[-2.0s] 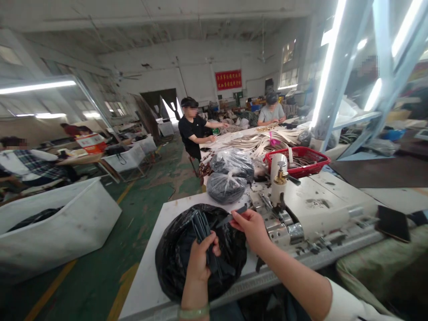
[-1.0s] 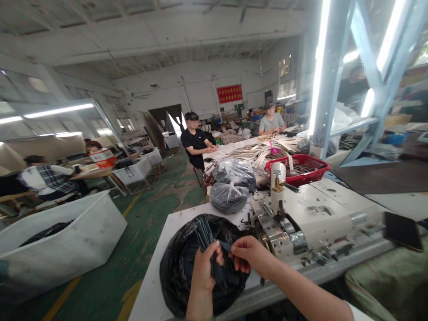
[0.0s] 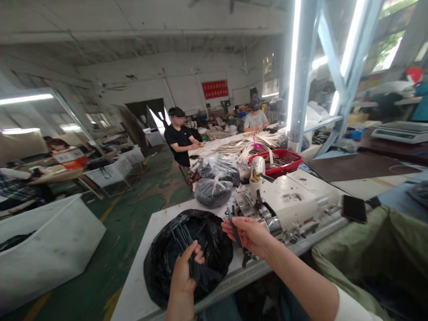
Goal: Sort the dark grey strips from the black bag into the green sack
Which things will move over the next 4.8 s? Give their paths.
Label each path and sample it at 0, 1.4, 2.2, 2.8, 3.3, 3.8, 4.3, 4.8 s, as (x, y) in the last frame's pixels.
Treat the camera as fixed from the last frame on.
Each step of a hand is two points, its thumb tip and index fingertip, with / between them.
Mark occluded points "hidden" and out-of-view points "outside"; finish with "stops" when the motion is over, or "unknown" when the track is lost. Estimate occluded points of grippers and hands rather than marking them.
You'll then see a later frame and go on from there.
bundle of dark grey strips: (189, 251) (190, 254) (193, 266) (192, 263) (202, 254) (197, 256) (195, 250) (202, 249)
dark grey strip: (234, 228) (244, 226) (265, 219) (268, 215) hidden hidden hidden hidden
dark grey strip: hidden hidden hidden hidden hidden (213, 242) (217, 262) (226, 265)
left hand: (198, 241)/(195, 249) (200, 245)/(195, 249) (199, 256)/(195, 258) (200, 255)/(195, 258) (211, 249)/(208, 254) (208, 250)/(206, 252) (207, 245)/(205, 246) (213, 248)/(214, 246)
right hand: (231, 219)/(227, 221) (240, 222)/(246, 223) (266, 221)/(269, 231) (269, 211)/(272, 221) (306, 246)/(303, 243) (219, 226)/(214, 235) (219, 267)/(214, 274) (222, 258)/(218, 263)

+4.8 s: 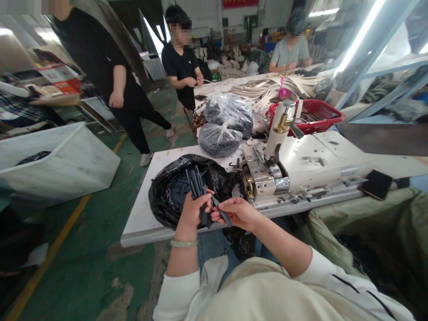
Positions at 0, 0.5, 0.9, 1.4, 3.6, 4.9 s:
bundle of dark grey strips: (199, 194) (194, 201) (193, 207) (193, 207) (193, 207) (204, 206)
dark grey strip: (222, 212) (252, 186) (271, 176) hidden hidden hidden
left hand: (211, 195)/(212, 193) (204, 198)/(204, 196) (205, 202)/(202, 202) (203, 204)/(201, 203) (204, 201)/(201, 205) (216, 204)/(213, 208)
right hand: (219, 205)/(215, 209) (253, 191)/(253, 199) (273, 177)/(275, 185) (356, 206)/(350, 214) (330, 191)/(320, 199) (231, 180)/(226, 184)

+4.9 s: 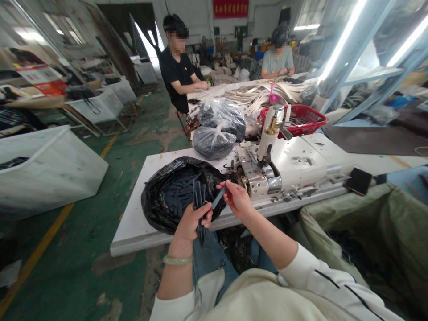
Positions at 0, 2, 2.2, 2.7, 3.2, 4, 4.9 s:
bundle of dark grey strips: (200, 207) (198, 199) (210, 200) (191, 199) (193, 201) (199, 203) (194, 204)
dark grey strip: hidden hidden hidden (213, 191) (213, 196) (226, 204) (271, 179)
left hand: (212, 204)/(209, 209) (209, 198)/(208, 198) (220, 207)/(219, 206) (202, 193)/(200, 194) (203, 193)/(202, 197) (211, 203)/(208, 205) (206, 201)/(202, 202)

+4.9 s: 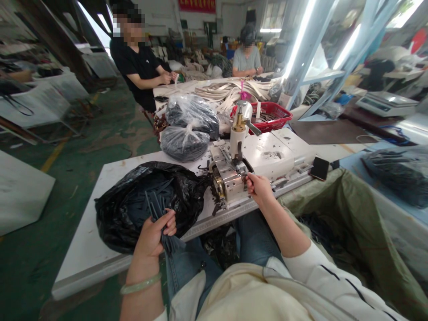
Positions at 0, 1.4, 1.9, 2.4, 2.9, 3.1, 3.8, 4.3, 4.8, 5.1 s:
bundle of dark grey strips: (160, 218) (158, 219) (159, 217) (161, 218) (159, 219) (162, 219) (162, 220) (174, 223) (151, 221) (154, 219)
dark grey strip: hidden (186, 201) (185, 218) (193, 224) (235, 183) (238, 176) hidden hidden hidden hidden
left hand: (176, 212)/(172, 214) (172, 210)/(172, 214) (172, 210)/(171, 214) (178, 214)/(175, 219) (179, 213)/(177, 214) (181, 213)/(177, 213) (179, 214)/(177, 214) (190, 221)/(188, 221) (167, 212)/(163, 216) (171, 212)/(167, 215)
right hand: (247, 171)/(247, 179) (198, 191)/(196, 194) (194, 225)/(186, 222) (191, 212)/(182, 232) (233, 188)/(233, 195) (241, 178)/(242, 186) (316, 202)/(324, 199) (174, 197)/(174, 202) (182, 216)/(183, 222) (187, 213)/(180, 225)

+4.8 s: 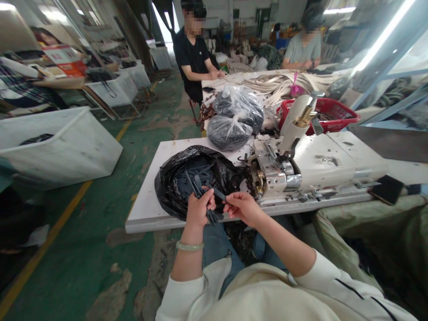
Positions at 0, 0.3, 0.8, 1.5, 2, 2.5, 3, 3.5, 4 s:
bundle of dark grey strips: (201, 193) (204, 192) (205, 193) (202, 193) (202, 196) (215, 192) (203, 196) (209, 193) (210, 193)
dark grey strip: (221, 196) (225, 200) (229, 203) (283, 172) (304, 177) hidden hidden hidden hidden
dark grey strip: hidden hidden hidden hidden hidden hidden (231, 179) (229, 196) (253, 181)
left hand: (215, 190)/(209, 192) (218, 190)/(213, 192) (220, 191)/(222, 191) (215, 191)/(214, 192) (215, 192)/(213, 193) (228, 192)/(226, 194) (216, 190)/(215, 192) (219, 186)/(219, 187) (222, 184)/(218, 187)
right hand: (226, 197)/(225, 202) (228, 195)/(221, 204) (229, 192)/(225, 201) (286, 174)/(287, 184) (311, 174)/(308, 184) (282, 199)/(277, 193) (246, 168)/(236, 173) (235, 205)/(228, 201) (255, 192)/(252, 191)

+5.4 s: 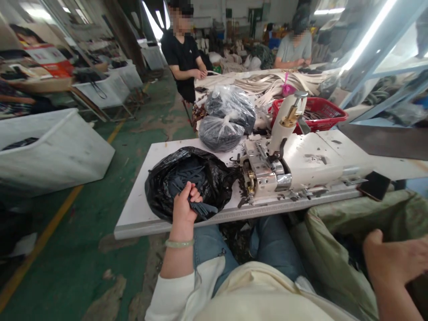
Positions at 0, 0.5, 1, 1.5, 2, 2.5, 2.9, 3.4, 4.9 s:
dark grey strip: hidden hidden (207, 188) (211, 192) (215, 202) (222, 200) (223, 203) (222, 203) hidden
left hand: (193, 182)/(195, 186) (192, 182)/(192, 185) (194, 183)/(194, 190) (197, 186)/(197, 190) (205, 188)/(201, 189) (208, 189)/(207, 192) (206, 189)/(205, 191) (205, 188)/(204, 190) (203, 187)/(201, 189)
right hand: (371, 222)/(408, 221) (205, 200)/(210, 211) (212, 190)/(211, 197) (215, 196)/(209, 199) (224, 194)/(211, 207) (221, 198)/(215, 206) (220, 202)/(217, 204) (221, 200)/(216, 202) unknown

